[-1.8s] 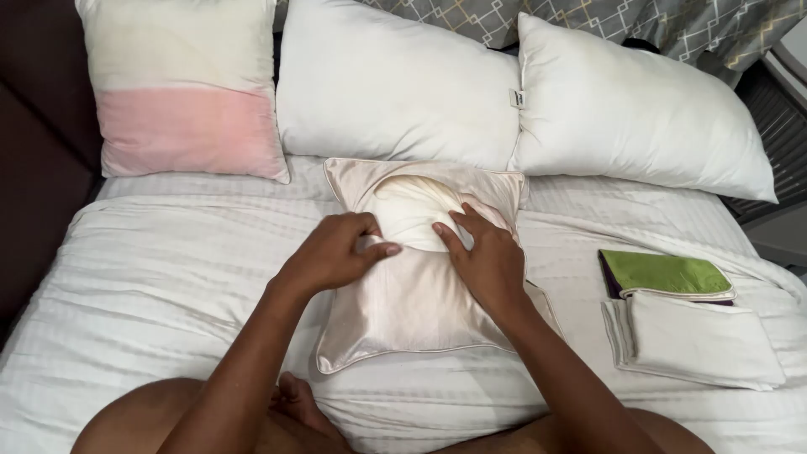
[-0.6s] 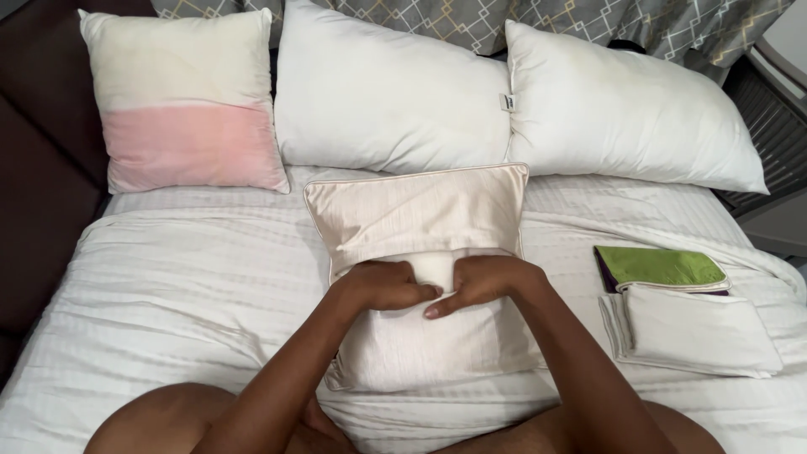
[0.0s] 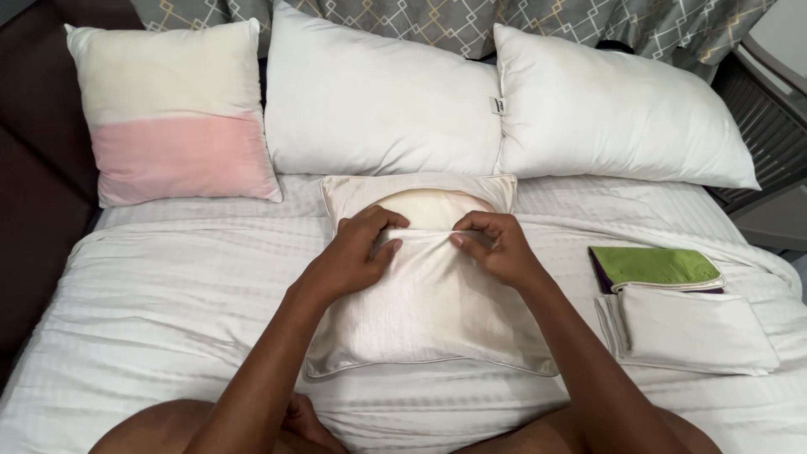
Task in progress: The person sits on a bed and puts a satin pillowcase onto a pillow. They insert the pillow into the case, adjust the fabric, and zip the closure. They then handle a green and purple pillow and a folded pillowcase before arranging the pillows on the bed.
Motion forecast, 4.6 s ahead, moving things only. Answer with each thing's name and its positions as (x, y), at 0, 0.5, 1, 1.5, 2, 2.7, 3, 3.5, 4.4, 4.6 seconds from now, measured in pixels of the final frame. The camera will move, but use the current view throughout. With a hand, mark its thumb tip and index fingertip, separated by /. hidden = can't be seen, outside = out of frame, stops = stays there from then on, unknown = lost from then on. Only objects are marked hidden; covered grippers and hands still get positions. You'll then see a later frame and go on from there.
left hand: (403, 247)/(404, 228) (386, 231)/(384, 226) (351, 222)/(337, 218) (344, 250)/(342, 281) (346, 235)/(344, 252) (343, 321)/(325, 326) (332, 266)/(319, 289) (358, 288)/(341, 282) (350, 290)/(321, 265) (350, 271)/(347, 223)
right hand: (453, 239)/(453, 241) (472, 233)/(465, 216) (482, 215)/(486, 212) (433, 229)/(434, 220) (378, 283)/(425, 279) (370, 295)/(370, 278) (363, 329)/(363, 262) (366, 317)/(361, 276) (379, 315)/(388, 224) (376, 339)/(382, 233)

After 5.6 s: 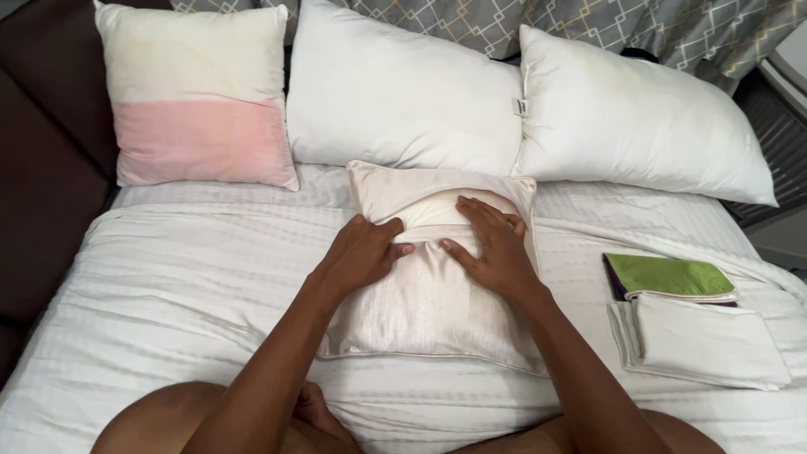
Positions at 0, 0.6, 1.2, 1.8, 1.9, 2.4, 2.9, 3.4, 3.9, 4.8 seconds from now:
green and purple cushion with cream satin back: (438, 267) (445, 264) (445, 265) (439, 266) (435, 269) (441, 266) (442, 262) (443, 259) (449, 259) (444, 242)
left hand: (414, 246)/(397, 240) (381, 219)/(391, 208) (385, 221)/(398, 204) (400, 221)/(398, 217) (397, 221)/(398, 218) (394, 215)/(392, 218) (388, 218)/(396, 204) (381, 240)/(374, 259) (380, 237)/(364, 265) (371, 225)/(348, 247)
right hand: (444, 247)/(460, 205) (514, 219)/(519, 218) (509, 217)/(512, 216) (423, 259)/(442, 212) (424, 259)/(436, 216) (483, 219)/(498, 205) (426, 257)/(438, 218) (459, 237)/(459, 213) (525, 232)/(541, 273) (528, 221)/(526, 245)

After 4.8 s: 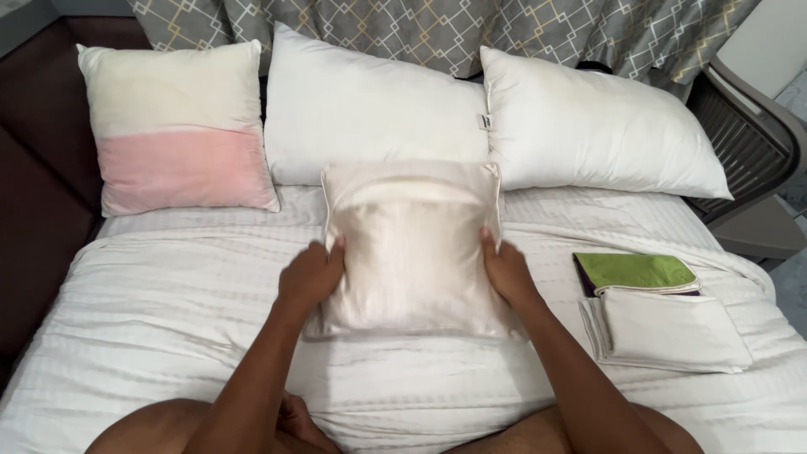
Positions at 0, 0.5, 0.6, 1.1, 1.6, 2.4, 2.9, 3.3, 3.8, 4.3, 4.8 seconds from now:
green and purple cushion with cream satin back: (412, 250) (410, 255) (410, 250) (409, 249) (411, 247) (407, 253) (408, 256) (412, 257) (393, 239) (438, 264) (400, 283)
left hand: (342, 239)/(323, 262) (347, 301)/(342, 281) (351, 293)/(341, 276) (343, 289)/(328, 299) (359, 291)/(355, 286) (349, 221)/(335, 188) (348, 221)/(345, 231) (342, 223)/(336, 220) (314, 215)/(316, 210) (348, 241)/(356, 241) (317, 213)/(323, 223)
right hand: (489, 224)/(492, 247) (472, 315)/(470, 268) (470, 300)/(472, 267) (467, 289)/(473, 267) (459, 285)/(468, 264) (451, 222)/(468, 193) (459, 222)/(467, 205) (485, 217)/(479, 235) (474, 227)/(453, 220) (462, 227)/(454, 189) (393, 261)/(387, 236)

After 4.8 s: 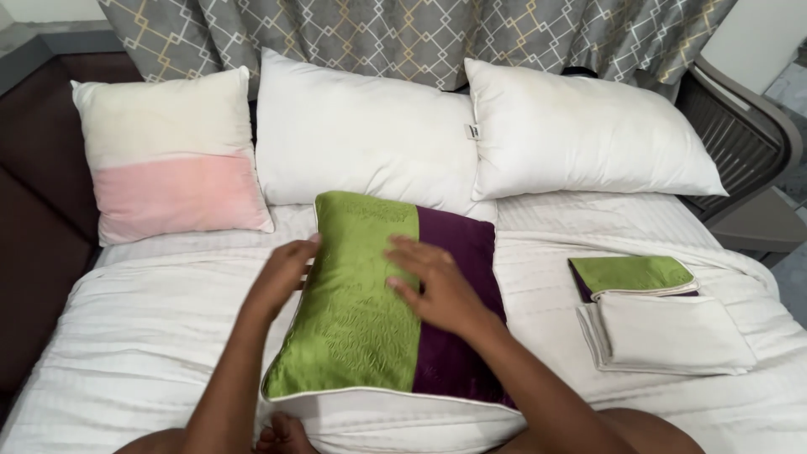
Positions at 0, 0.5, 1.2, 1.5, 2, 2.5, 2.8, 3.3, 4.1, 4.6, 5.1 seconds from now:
green and purple cushion with cream satin back: (397, 303) (412, 288) (416, 282) (418, 285) (419, 286) (421, 288) (402, 272) (203, 255) (170, 282) stops
cream and pink cushion: (171, 159) (171, 159) (171, 159) (171, 159) (171, 159) (171, 159) (171, 159) (171, 159) (152, 137) (161, 136) (166, 77)
left hand: (311, 235)/(319, 244) (347, 243)/(344, 273) (418, 270)/(420, 229) (407, 266)/(405, 233) (351, 252)/(324, 231) (340, 260)/(344, 278) (314, 243)/(320, 260) (77, 208)/(79, 219) (98, 166)/(70, 151) (114, 146)/(93, 142) (96, 63)/(53, 54)
right hand: (388, 282)/(382, 257) (481, 239)/(482, 252) (422, 269)/(422, 233) (418, 265)/(428, 226) (471, 247)/(485, 228) (483, 264)/(478, 256) (461, 256)/(454, 245) (257, 239)/(261, 227) (219, 147)/(246, 159) (198, 134)/(228, 133) (229, 67)/(239, 71)

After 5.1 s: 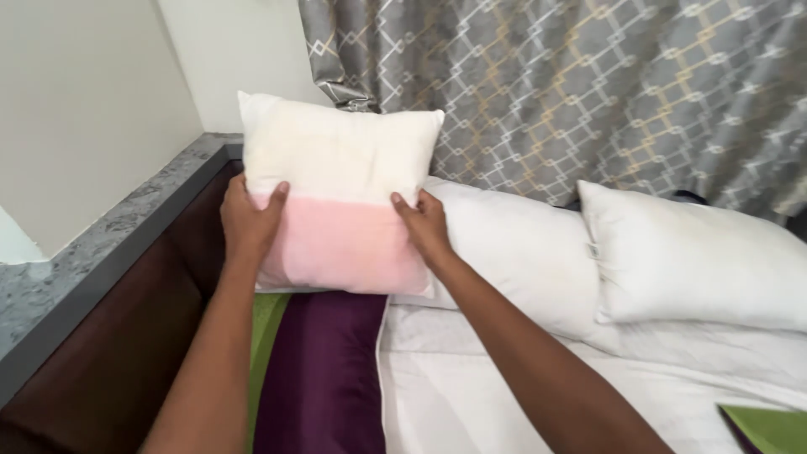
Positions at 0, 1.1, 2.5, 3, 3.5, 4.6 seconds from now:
cream and pink cushion: (340, 202) (641, 427) outside stops
green and purple satin pillowcase: (769, 429) (769, 429) (691, 384) (521, 377) (546, 383) (552, 395)
left hand: (287, 187)/(251, 177) (544, 386)/(507, 386) (772, 385)/(754, 367) (534, 396)/(516, 379) (538, 433)/(572, 380) (565, 392)/(528, 370)
right hand: (394, 195)/(397, 197) (682, 417)/(666, 429) outside/(803, 397) (638, 396)/(640, 384) (682, 415)/(656, 368) (676, 413)/(667, 415)

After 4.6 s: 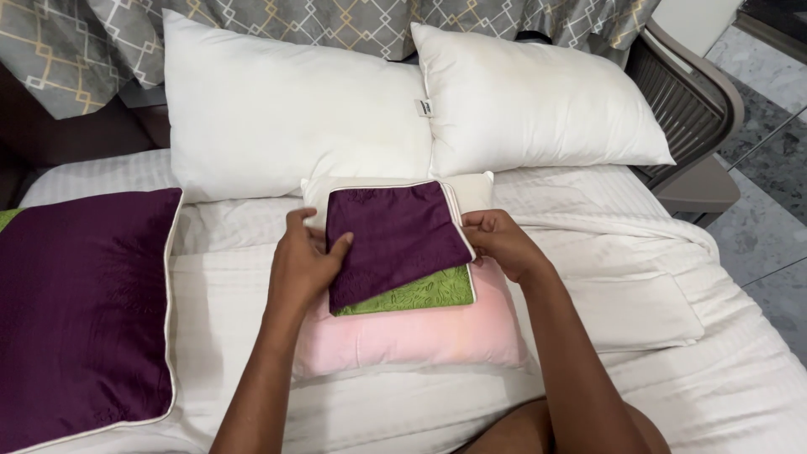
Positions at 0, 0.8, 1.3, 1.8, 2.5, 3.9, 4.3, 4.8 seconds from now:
green and purple satin pillowcase: (397, 246) (381, 246) (403, 243) (400, 242) (406, 242) (405, 228) (402, 218) (409, 227)
left hand: (348, 238)/(319, 224) (409, 243)/(399, 241) (373, 231)/(385, 221) (286, 245)/(296, 234) (291, 228)/(283, 207) (295, 213)/(297, 217) (295, 218)/(294, 213) (261, 222)/(267, 210)
right hand: (458, 237)/(450, 240) (408, 241)/(401, 226) (448, 222)/(439, 217) (510, 227)/(502, 227) (511, 207)/(512, 196) (513, 195)/(513, 193) (500, 202)/(502, 194) (561, 223)/(547, 207)

